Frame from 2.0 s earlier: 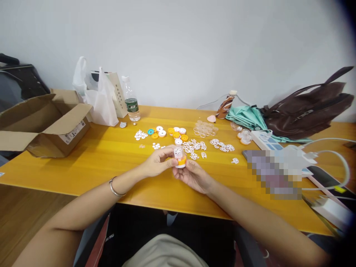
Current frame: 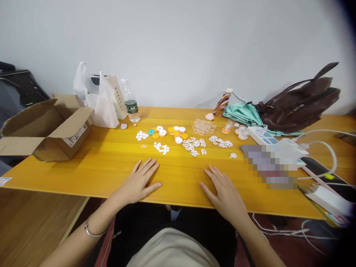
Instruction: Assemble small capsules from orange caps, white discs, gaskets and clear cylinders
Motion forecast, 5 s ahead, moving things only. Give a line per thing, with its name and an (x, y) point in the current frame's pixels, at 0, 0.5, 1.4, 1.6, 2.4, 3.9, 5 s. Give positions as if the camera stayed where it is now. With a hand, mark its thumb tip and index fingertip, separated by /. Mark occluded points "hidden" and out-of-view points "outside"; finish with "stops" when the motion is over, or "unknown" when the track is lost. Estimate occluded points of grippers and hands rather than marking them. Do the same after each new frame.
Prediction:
small white disc with pin: hidden hidden (171, 160) (176, 166) (177, 168) hidden hidden
teal round cap: (151, 131) (151, 131) (151, 131) (151, 131) (152, 131) (179, 169) (178, 169)
left hand: (159, 185)/(161, 164) (150, 167)/(153, 157) (170, 158)/(170, 160) (181, 168)/(179, 170) (152, 133)/(153, 132) (178, 169)/(180, 161) (145, 146)/(145, 147)

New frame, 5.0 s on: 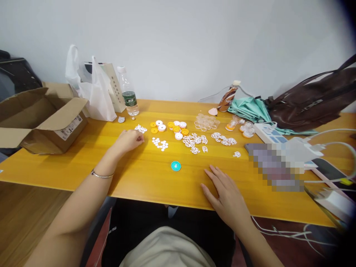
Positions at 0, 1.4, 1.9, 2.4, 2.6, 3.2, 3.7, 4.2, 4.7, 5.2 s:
tiny clear gasket: hidden hidden hidden hidden hidden (167, 147) (175, 153) (178, 157) (177, 161) (176, 163)
left hand: (142, 140)/(142, 142) (142, 140)/(144, 141) (140, 139)/(144, 140) (141, 140)/(144, 140) (141, 139)/(143, 140) (166, 147)/(169, 147) (174, 153)/(178, 152) (176, 159)/(178, 158) (177, 161)/(177, 162) (174, 163)/(175, 165)
right hand: (204, 185)/(206, 170) (204, 185)/(206, 171) (204, 185)/(206, 171) (203, 185)/(206, 170) (204, 185)/(206, 170) (198, 169)/(196, 165) (174, 156)/(175, 158) (177, 158)/(177, 160) (177, 160)/(177, 163) (177, 171)/(178, 161)

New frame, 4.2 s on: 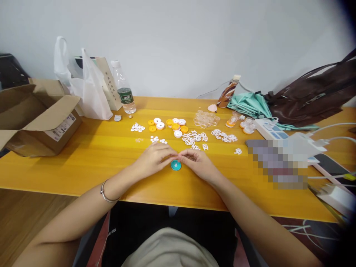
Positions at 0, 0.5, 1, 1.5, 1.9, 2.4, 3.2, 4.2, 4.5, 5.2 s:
left hand: (176, 159)/(178, 158) (177, 161)/(176, 161) (173, 162)/(174, 164) (174, 164)/(175, 166) (171, 166)/(176, 159) (166, 171)/(176, 166) stops
right hand: (177, 157)/(176, 160) (177, 160)/(176, 163) (177, 170)/(177, 160) (177, 170)/(176, 164) (179, 169)/(179, 156) (181, 170)/(177, 165) stops

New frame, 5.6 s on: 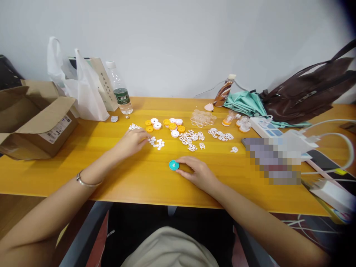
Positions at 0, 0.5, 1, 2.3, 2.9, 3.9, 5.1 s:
small white gear: hidden hidden (151, 138) (173, 168) stops
small white gear: hidden hidden hidden hidden hidden (181, 159) (179, 169)
left hand: (148, 140)/(152, 139) (150, 136)/(152, 139) (148, 137)/(151, 138) (169, 173)/(173, 173) (163, 148)/(165, 146) (176, 167)/(176, 158) (176, 175)/(180, 159)
right hand: (178, 170)/(174, 164) (176, 171)/(174, 162) (175, 171)/(172, 161) (175, 172)/(173, 164) (174, 174)/(173, 161) (182, 161)/(180, 160) (181, 163)/(181, 159)

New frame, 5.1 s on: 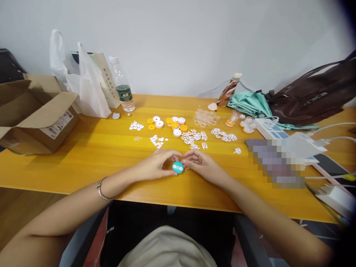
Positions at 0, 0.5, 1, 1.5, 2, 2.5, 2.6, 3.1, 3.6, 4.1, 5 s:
teal round cap: (178, 168) (176, 156) (182, 156) (181, 152) stops
small white gear: (175, 167) (174, 158) (178, 157) (181, 155) (182, 154) (183, 154) (183, 154) (184, 152) hidden hidden (182, 154)
small white gear: (181, 168) (177, 154) (179, 151) (181, 149) (183, 149) (184, 148) (184, 147) (187, 148) hidden hidden (183, 148)
white round cap: (177, 133) (177, 133) (177, 133) (177, 133) (178, 132) (177, 133) (175, 137) (177, 144) (180, 150) (181, 153) (175, 149)
left hand: (178, 174)/(183, 158) (176, 153)/(175, 151) (182, 153)/(182, 152) (181, 147)/(180, 146) (174, 136)/(176, 137) (176, 136)/(175, 138) (173, 138)/(171, 140) (176, 144)/(181, 136) (183, 154)/(183, 146) (184, 156)/(183, 151) (175, 155)/(177, 149)
right hand: (183, 163)/(183, 158) (177, 159)/(180, 150) (179, 159)/(184, 154) (180, 159)/(181, 145) (180, 158)/(183, 146) (182, 158)/(185, 145) (182, 157)/(185, 145) (182, 156)/(188, 146) (181, 157)/(184, 149) stops

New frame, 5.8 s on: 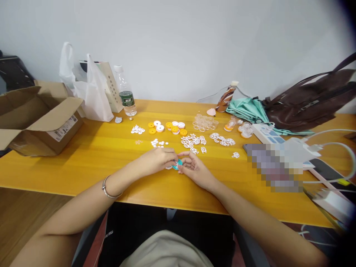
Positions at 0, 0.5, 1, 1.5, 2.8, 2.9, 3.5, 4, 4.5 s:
teal round cap: (177, 165) (178, 165) (178, 166) (177, 166) (184, 156) (184, 156) (184, 159) (179, 164) (174, 168)
white round cap: (169, 167) (169, 167) (169, 167) (169, 167) (177, 153) (179, 154) (179, 159) (177, 160) (174, 165)
left hand: (177, 163)/(178, 165) (173, 166)/(174, 166) (175, 163)/(176, 163) (177, 164)/(175, 161) (177, 157)/(178, 148) (179, 160)/(179, 151) (181, 164)/(182, 157) (180, 166)/(183, 156) (176, 169)/(176, 165)
right hand: (177, 166)/(178, 158) (178, 167)/(179, 161) (177, 169)/(179, 162) (177, 170)/(178, 164) (181, 162)/(186, 154) stops

